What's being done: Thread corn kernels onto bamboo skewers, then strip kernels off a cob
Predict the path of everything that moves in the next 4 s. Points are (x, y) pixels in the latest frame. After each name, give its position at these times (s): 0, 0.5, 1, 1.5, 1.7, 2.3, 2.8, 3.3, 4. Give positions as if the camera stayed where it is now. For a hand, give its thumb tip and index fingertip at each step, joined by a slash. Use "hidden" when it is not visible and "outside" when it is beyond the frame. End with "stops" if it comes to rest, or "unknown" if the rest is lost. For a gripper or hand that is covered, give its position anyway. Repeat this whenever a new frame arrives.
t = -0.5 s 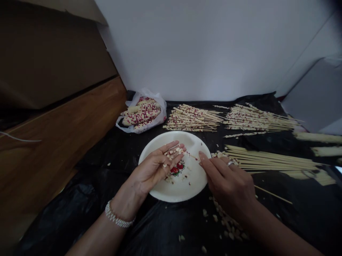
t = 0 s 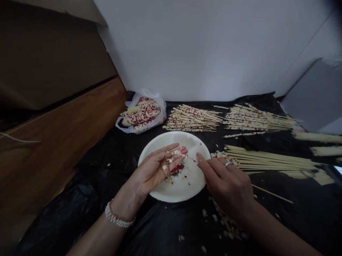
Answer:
handful of corn kernels: (171, 159) (171, 159) (171, 158) (170, 157) (170, 158) (170, 157) (171, 158) (171, 157) (180, 162)
left hand: (175, 153)/(180, 144) (176, 154)/(179, 142) (179, 154)/(180, 142) (178, 153)/(178, 140) (179, 154)/(179, 141) (180, 154)/(180, 143) (173, 145)/(180, 144) (175, 148)/(177, 145) (187, 157)/(187, 157)

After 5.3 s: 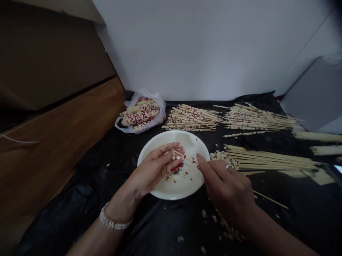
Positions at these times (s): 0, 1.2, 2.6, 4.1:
handful of corn kernels: (173, 157) hidden (162, 160) (166, 164)
left hand: (177, 157)/(179, 144) (201, 194)/(188, 190) (163, 149)/(169, 145) (173, 153)/(174, 147)

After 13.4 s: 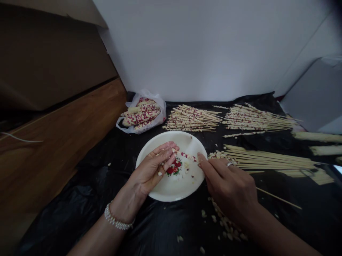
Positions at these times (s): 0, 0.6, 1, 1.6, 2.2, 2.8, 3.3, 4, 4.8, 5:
left hand: (171, 153)/(170, 142) (173, 153)/(173, 142) (171, 152)/(170, 142) (171, 153)/(169, 142) (174, 155)/(171, 140) (163, 150)/(170, 147) (168, 157)/(173, 146) (171, 152)/(175, 143) (176, 152)/(177, 146) (175, 152)/(176, 146)

